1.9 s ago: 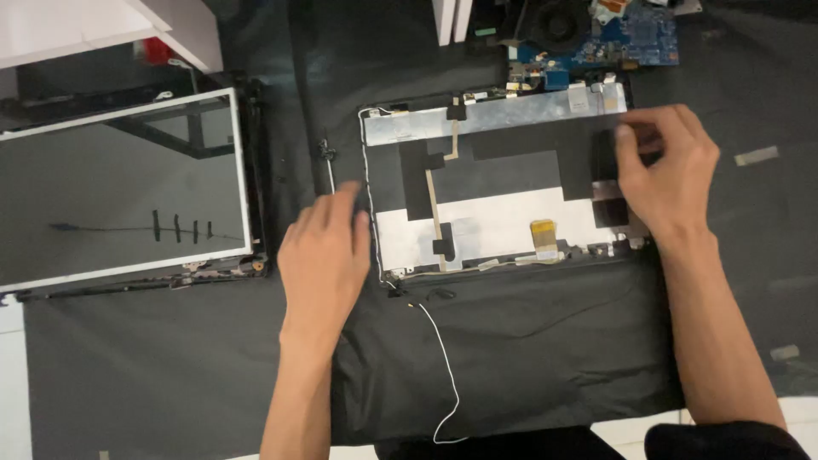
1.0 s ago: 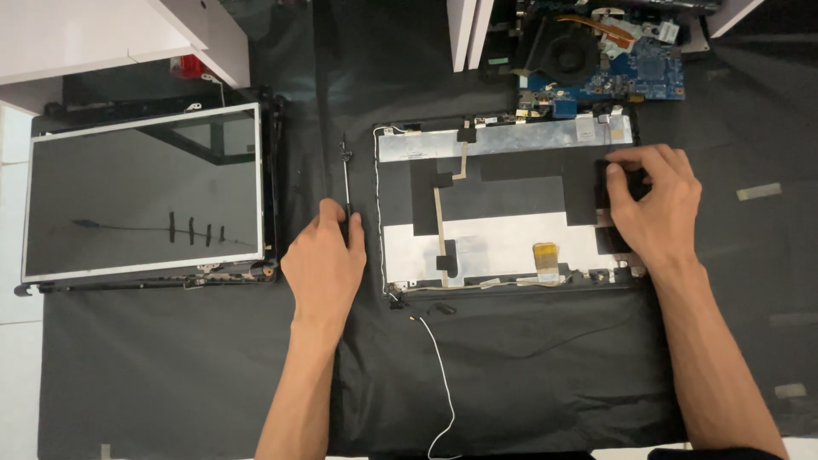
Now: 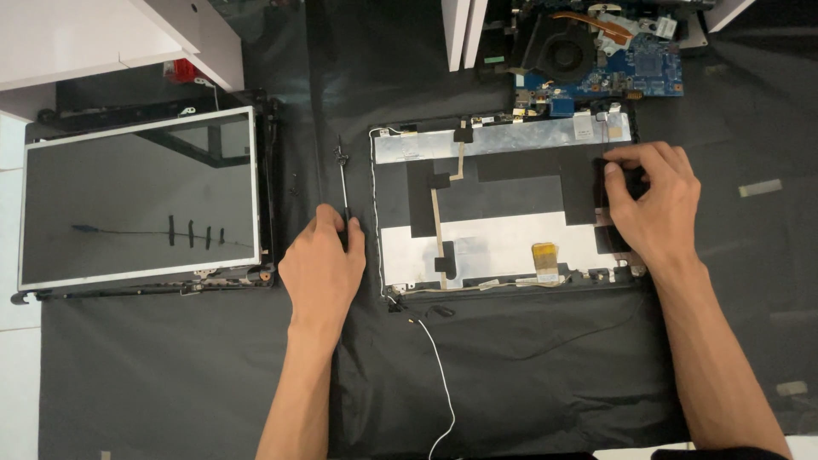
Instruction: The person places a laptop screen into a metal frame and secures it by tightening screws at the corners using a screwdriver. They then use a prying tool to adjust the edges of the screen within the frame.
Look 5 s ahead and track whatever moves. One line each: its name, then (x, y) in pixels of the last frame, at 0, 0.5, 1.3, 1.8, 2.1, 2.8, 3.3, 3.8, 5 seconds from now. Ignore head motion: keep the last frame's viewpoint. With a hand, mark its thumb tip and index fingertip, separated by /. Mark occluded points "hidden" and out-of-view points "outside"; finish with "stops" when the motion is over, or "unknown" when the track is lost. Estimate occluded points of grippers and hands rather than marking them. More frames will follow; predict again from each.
laptop screen panel with silver border: (142, 198) (142, 198) (142, 198) (142, 198) (142, 198) (142, 198) (142, 198) (150, 208) (176, 250)
left hand: (353, 221)/(337, 233) (353, 221)/(337, 233) (354, 218)/(337, 230) (352, 215)/(334, 227) (348, 211)/(331, 232) (148, 217)/(144, 222) (54, 256)/(16, 261) (61, 273)/(34, 277) outside
right hand: (613, 165)/(612, 163) (612, 165)/(611, 164) (611, 166)/(608, 165) (612, 165)/(607, 165) (611, 170)/(604, 166) (544, 177)/(547, 161) (251, 208)/(247, 156) (247, 218)/(250, 191) (351, 238)/(344, 227)

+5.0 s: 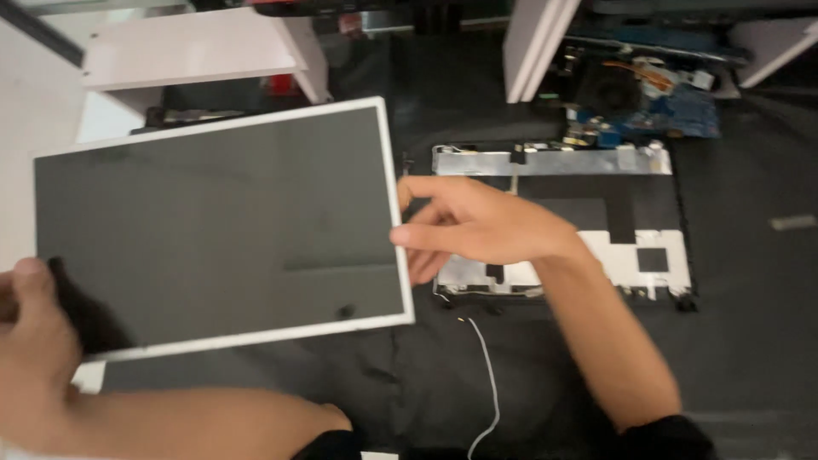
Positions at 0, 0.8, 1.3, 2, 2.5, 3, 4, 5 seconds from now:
laptop screen panel with silver border: (224, 233) (543, 203) (558, 212) (552, 222) stops
left hand: (33, 274)/(31, 295) (443, 195)/(416, 196) (439, 213)/(426, 220) (441, 225)/(418, 235) (443, 230)/(421, 240) (439, 208)/(421, 236) (438, 204)/(423, 235) (440, 202)/(428, 222)
right hand: (398, 235)/(389, 228) (682, 234)/(671, 232) (700, 235)/(688, 228) (690, 249)/(690, 234) (691, 243)/(691, 230) (692, 233)/(693, 229) (697, 223)/(699, 221) (703, 223)/(702, 217)

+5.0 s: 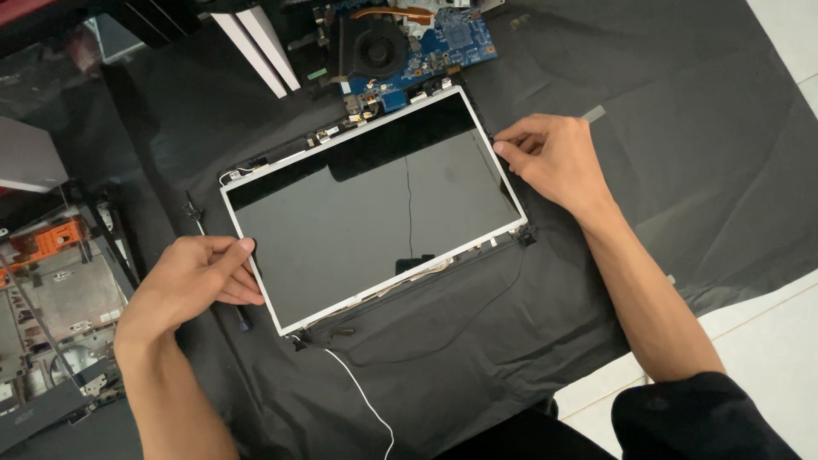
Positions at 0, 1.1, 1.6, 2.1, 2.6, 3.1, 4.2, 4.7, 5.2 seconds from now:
left hand: (249, 242)/(258, 261) (278, 245)/(249, 270) (270, 250)/(247, 266) (259, 241)/(245, 291) (240, 241)/(237, 248) (214, 217)/(221, 193) (211, 205)/(219, 191) (250, 232)/(219, 181) (276, 331)/(258, 203)
right hand: (500, 143)/(499, 137) (494, 142)/(496, 133) (494, 143)/(494, 134) (493, 143)/(494, 136) (476, 154)/(477, 133) (407, 295)/(380, 245) (399, 286)/(379, 254) (397, 283)/(378, 254) (399, 288)/(378, 266)

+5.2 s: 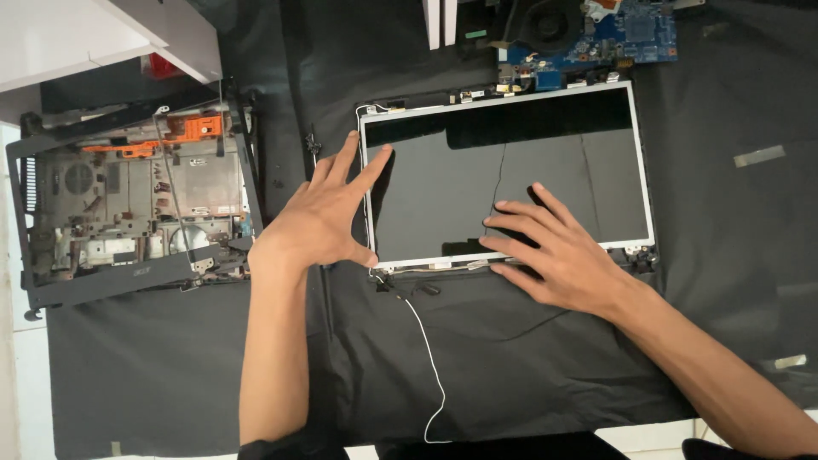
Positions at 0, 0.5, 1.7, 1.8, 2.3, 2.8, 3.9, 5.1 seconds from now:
black screwdriver with blue cap: (316, 166) (316, 166) (316, 166) (316, 166) (316, 166) (316, 166) (329, 170) (726, 163)
left hand: (368, 271)/(390, 144) (366, 278)/(406, 153) (430, 244)/(418, 143) (438, 248)/(419, 146) (490, 230)/(483, 151) (498, 235)/(493, 157) (391, 185)/(368, 187) (506, 170)/(495, 171)
right hand: (498, 270)/(485, 242) (505, 278)/(477, 272) (510, 264)/(495, 214) (511, 259)/(499, 201) (552, 218)/(534, 189) (648, 155)/(669, 120) (630, 156)/(633, 141) (606, 192)/(634, 147)

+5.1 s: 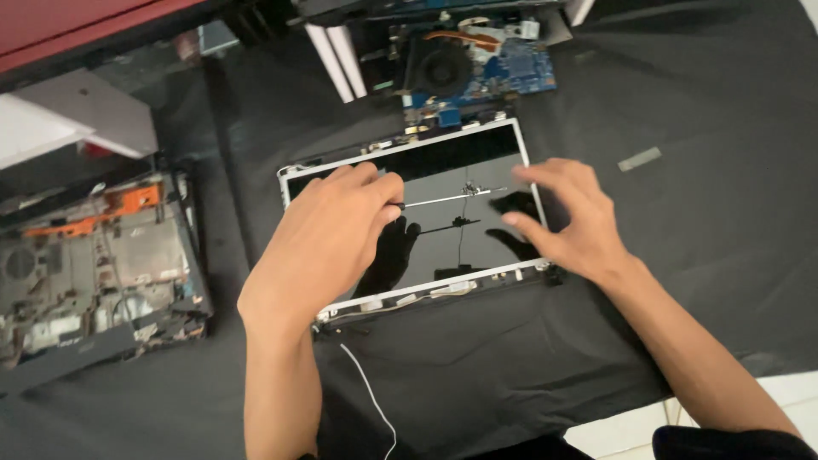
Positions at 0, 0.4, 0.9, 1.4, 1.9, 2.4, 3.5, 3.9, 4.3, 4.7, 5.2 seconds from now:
black screwdriver with blue cap: (399, 206) (427, 203) (435, 200) (438, 195) (440, 193) (438, 191) (446, 184) (479, 181) (505, 204) (553, 237) (557, 238)
left hand: (394, 208)/(385, 210) (428, 204)/(419, 202) (434, 205)/(428, 191) (432, 199)/(417, 191) (431, 197)/(418, 188) (427, 195)/(415, 188) (430, 186)/(428, 169) (468, 184)/(464, 156) (498, 189)/(490, 171) (560, 234)/(557, 216) (565, 239)/(562, 221)
right hand: (510, 212)/(522, 170) (516, 213)/(522, 196) (517, 214)/(521, 200) (524, 209)/(529, 200) (522, 212)/(532, 200) (524, 208)/(527, 199) (530, 203)/(533, 194) (534, 201)/(539, 193) (554, 209)/(548, 193) (550, 210)/(547, 174) (546, 209)/(543, 175)

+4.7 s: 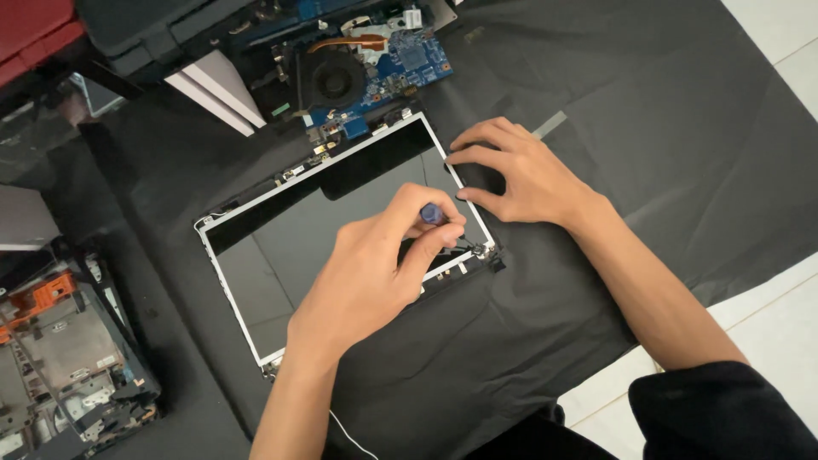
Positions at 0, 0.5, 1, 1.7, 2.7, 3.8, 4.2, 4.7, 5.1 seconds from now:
black screwdriver with blue cap: (454, 234) (461, 232) (493, 278) (501, 277) (467, 244) (380, 232) (366, 235) (336, 240) (279, 257)
left hand: (454, 231)/(447, 214) (462, 234)/(455, 217) (504, 289)/(467, 279) (502, 284)/(480, 279) (476, 253)/(462, 244) (363, 230)/(336, 219) (348, 234)/(318, 221) (313, 242)/(278, 233) (226, 265)/(183, 250)
right hand: (467, 197)/(452, 163) (464, 197)/(451, 165) (460, 199)/(451, 169) (459, 198)/(448, 168) (480, 203)/(456, 170) (489, 250)/(446, 174) (486, 246)/(447, 179) (444, 257)/(423, 191) (443, 272)/(412, 209)

